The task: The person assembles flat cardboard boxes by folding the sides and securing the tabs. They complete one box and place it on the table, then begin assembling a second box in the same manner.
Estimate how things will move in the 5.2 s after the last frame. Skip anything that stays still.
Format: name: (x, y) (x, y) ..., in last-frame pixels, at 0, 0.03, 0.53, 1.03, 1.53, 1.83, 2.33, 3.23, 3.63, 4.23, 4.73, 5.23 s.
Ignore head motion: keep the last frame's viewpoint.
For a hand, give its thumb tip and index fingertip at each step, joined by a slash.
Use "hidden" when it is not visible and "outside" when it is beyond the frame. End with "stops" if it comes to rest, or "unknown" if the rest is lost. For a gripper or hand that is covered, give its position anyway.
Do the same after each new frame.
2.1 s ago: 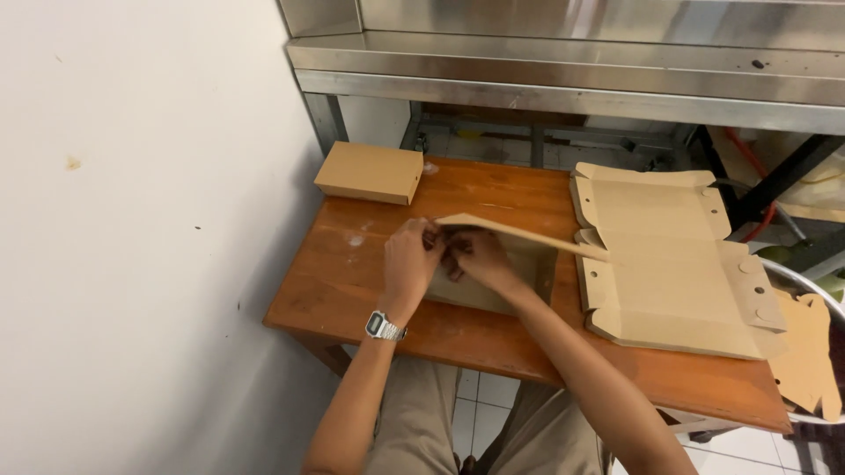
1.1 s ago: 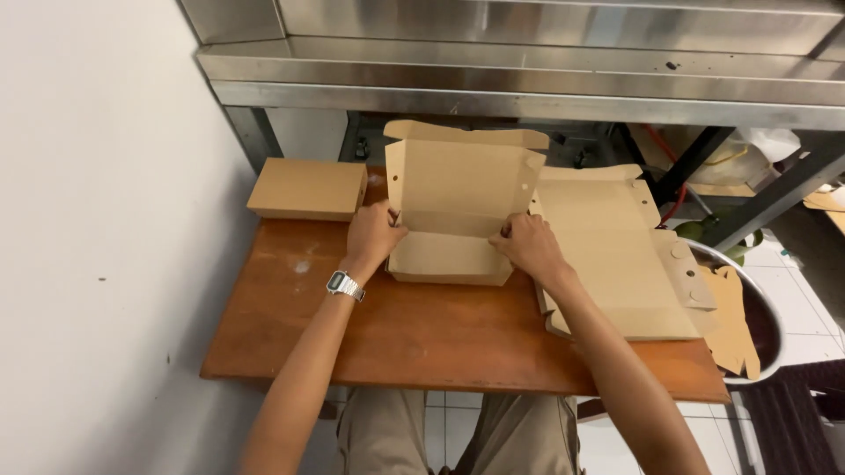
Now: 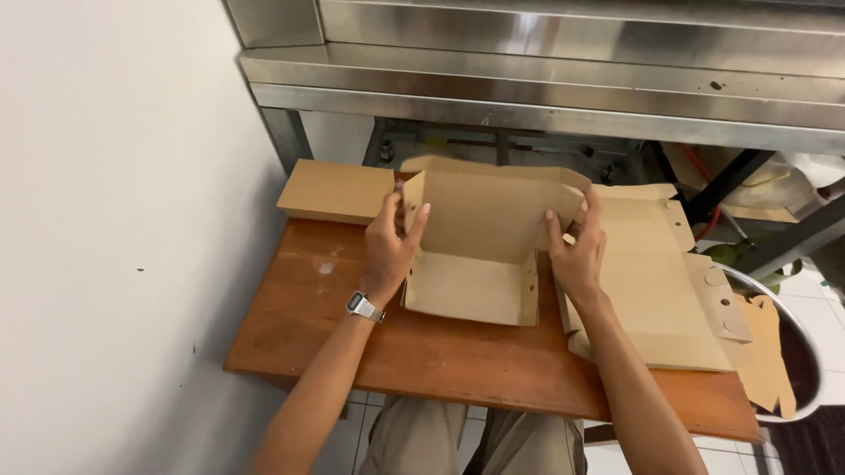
brown folding cardboard box: (481, 247) (480, 249) (474, 250) (470, 254) (473, 235) (465, 230) (449, 233) (448, 235) (454, 233) (455, 240) (467, 229) (542, 248)
left hand: (430, 210)/(408, 195) (426, 208)/(402, 195) (420, 208)/(420, 189) (424, 209)/(426, 203) (539, 244)/(525, 227) (536, 226)/(531, 221) (518, 226)/(511, 222) (515, 229)/(507, 210) (514, 224)/(516, 215) (513, 235)/(513, 216) (531, 242)/(533, 239) (508, 289)/(521, 272)
right hand: (552, 213)/(586, 185) (552, 216)/(590, 185) (554, 213)/(548, 190) (530, 222)/(537, 210) (539, 225)/(548, 211) (534, 229)/(537, 212) (533, 230)/(533, 223) (537, 225)/(531, 228) (539, 224)/(535, 223) (524, 236)/(523, 234) (529, 241)/(561, 212) (617, 201)/(612, 184)

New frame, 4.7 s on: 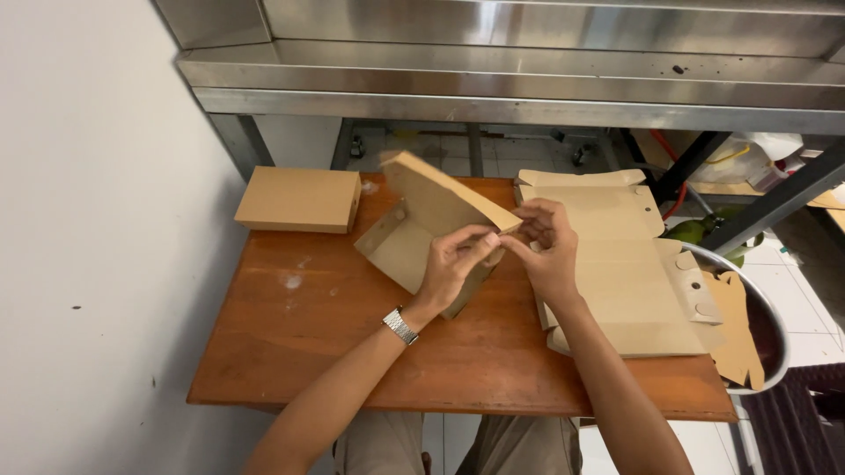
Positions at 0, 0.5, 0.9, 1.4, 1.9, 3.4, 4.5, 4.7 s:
brown folding cardboard box: (433, 230) (511, 245) (441, 241) (448, 269) (443, 268) (438, 297) (415, 310) (411, 310)
left hand: (499, 240)/(502, 236) (479, 291)/(491, 272) (388, 207)/(392, 185) (442, 194)/(457, 187) (474, 267)/(476, 237) (506, 389)/(489, 379) (507, 332)/(501, 320) (505, 329)/(497, 316)
right hand: (498, 238)/(529, 206) (584, 192)/(578, 174) (514, 232)/(517, 206) (487, 278)/(487, 265) (473, 293)/(473, 294) (506, 366)/(501, 358) (522, 334)/(516, 333) (519, 329)/(514, 330)

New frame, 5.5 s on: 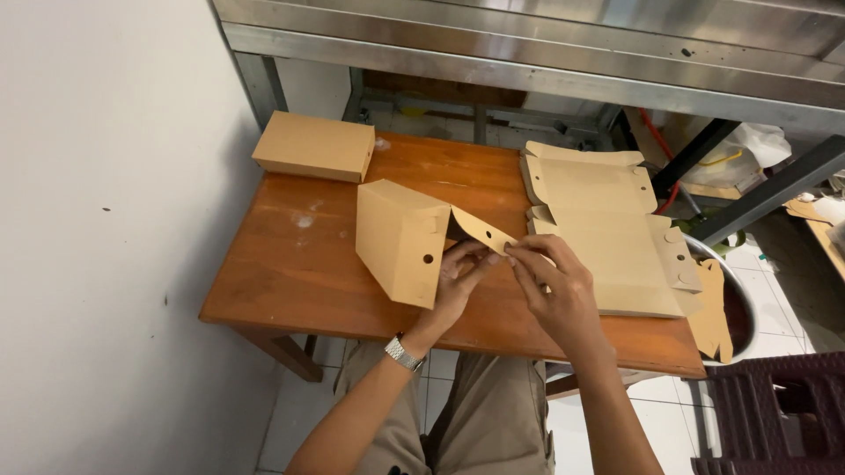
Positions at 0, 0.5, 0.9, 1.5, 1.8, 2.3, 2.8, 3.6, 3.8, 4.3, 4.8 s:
brown folding cardboard box: (422, 240) (421, 237) (418, 240) (430, 229) (426, 208) (477, 198) (471, 195) (469, 195) (471, 197) (466, 210) (457, 212)
left hand: (503, 260)/(498, 248) (500, 259)/(497, 245) (496, 259)/(495, 248) (495, 254)/(500, 246) (495, 231)/(496, 233) (418, 128)/(406, 135) (416, 178)/(393, 196) (413, 173)/(413, 165) (411, 171)/(414, 167) (413, 152)/(414, 164) (419, 186)/(420, 170)
right hand: (514, 256)/(506, 251) (509, 254)/(503, 249) (504, 256)/(501, 250) (503, 255)/(510, 249) (486, 285)/(547, 199) (535, 162)/(536, 160) (518, 197)/(522, 199) (527, 197)/(531, 209) (525, 196)/(531, 207) (541, 217)/(520, 193) (518, 272)/(508, 201)

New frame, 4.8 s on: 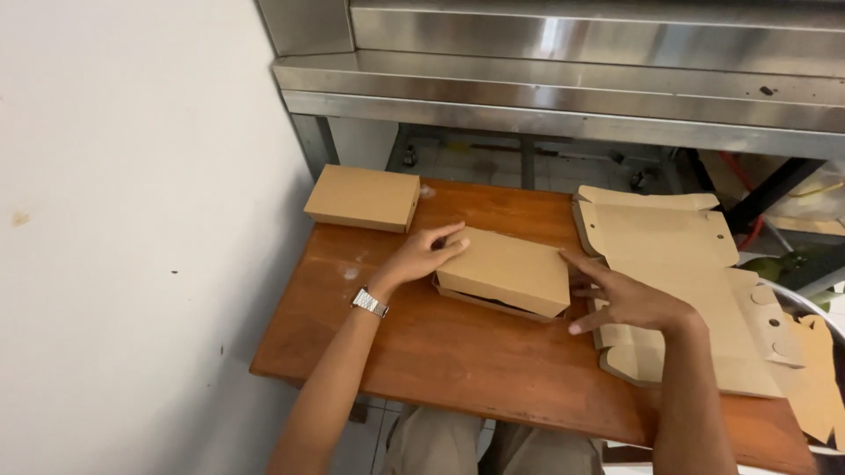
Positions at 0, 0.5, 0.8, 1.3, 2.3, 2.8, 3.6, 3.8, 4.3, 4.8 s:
brown folding cardboard box: (504, 272) (534, 236) (568, 176) (574, 207) (546, 172) (582, 137) (580, 125) (591, 124) (604, 132) (602, 149)
left hand: (463, 246)/(465, 226) (524, 260)/(525, 207) (596, 210)/(578, 59) (583, 196)/(596, 78) (529, 134)/(552, 142) (563, 186)/(582, 95) (570, 177)/(580, 88) (542, 149)/(554, 70) (573, 125)/(608, 90) (602, 201)/(602, 117)
right hand: (572, 340)/(560, 259) (515, 222)/(537, 170) (642, 181)/(631, 95) (584, 208)/(602, 154) (530, 346)/(499, 242) (572, 262)/(577, 220) (600, 279)/(571, 207) (664, 276)/(598, 105) (653, 147)/(681, 50) (615, 143)/(688, 52)

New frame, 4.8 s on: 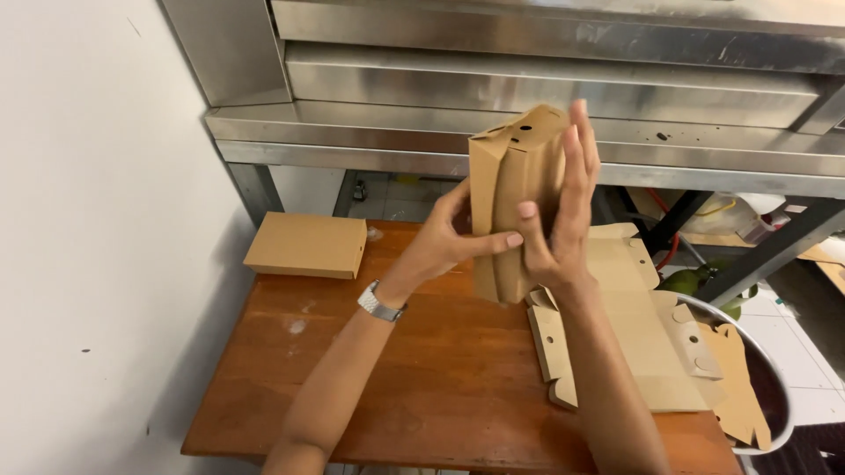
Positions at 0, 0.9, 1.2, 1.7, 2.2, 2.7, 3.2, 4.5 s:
brown folding cardboard box: (515, 205) (497, 286) (496, 288) (522, 204) (516, 172) (521, 168) (524, 164) (489, 158)
left hand: (521, 250)/(514, 173) (491, 324)/(528, 193) (489, 325)/(517, 184) (490, 239)/(494, 163) (481, 209)/(465, 135) (509, 236)/(423, 119) (486, 215)/(442, 144) (488, 228)/(493, 199)
right hand: (523, 201)/(573, 124) (539, 234)/(544, 236) (529, 249)/(517, 239) (541, 245)/(564, 178) (534, 215)/(581, 164) (551, 203)/(588, 166) (555, 181)/(588, 120) (580, 164)/(576, 118)

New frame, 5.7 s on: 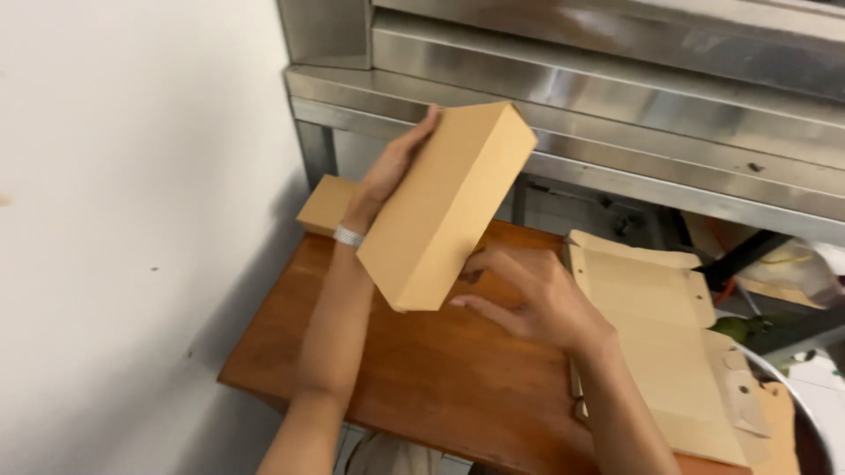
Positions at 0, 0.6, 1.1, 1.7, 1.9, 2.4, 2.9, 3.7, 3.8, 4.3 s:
brown folding cardboard box: (449, 205) (481, 219) (481, 231) (489, 221) (496, 193) (518, 273) (423, 286) (357, 202) stops
left hand: (439, 123)/(461, 121) (480, 145)/(499, 142) (494, 157)/(516, 162) (499, 154)/(515, 152) (463, 121)/(482, 129) (505, 287)/(452, 191) (369, 273)/(356, 251) (323, 192)/(287, 178) (359, 210)/(315, 168) (375, 233)/(344, 189)
right hand: (455, 301)/(461, 275) (519, 212)/(561, 157) (553, 204)/(554, 177) (552, 205)/(565, 163) (534, 214)/(585, 154) (533, 251)/(513, 238) (514, 272)/(492, 258) (515, 258)/(502, 256) stops

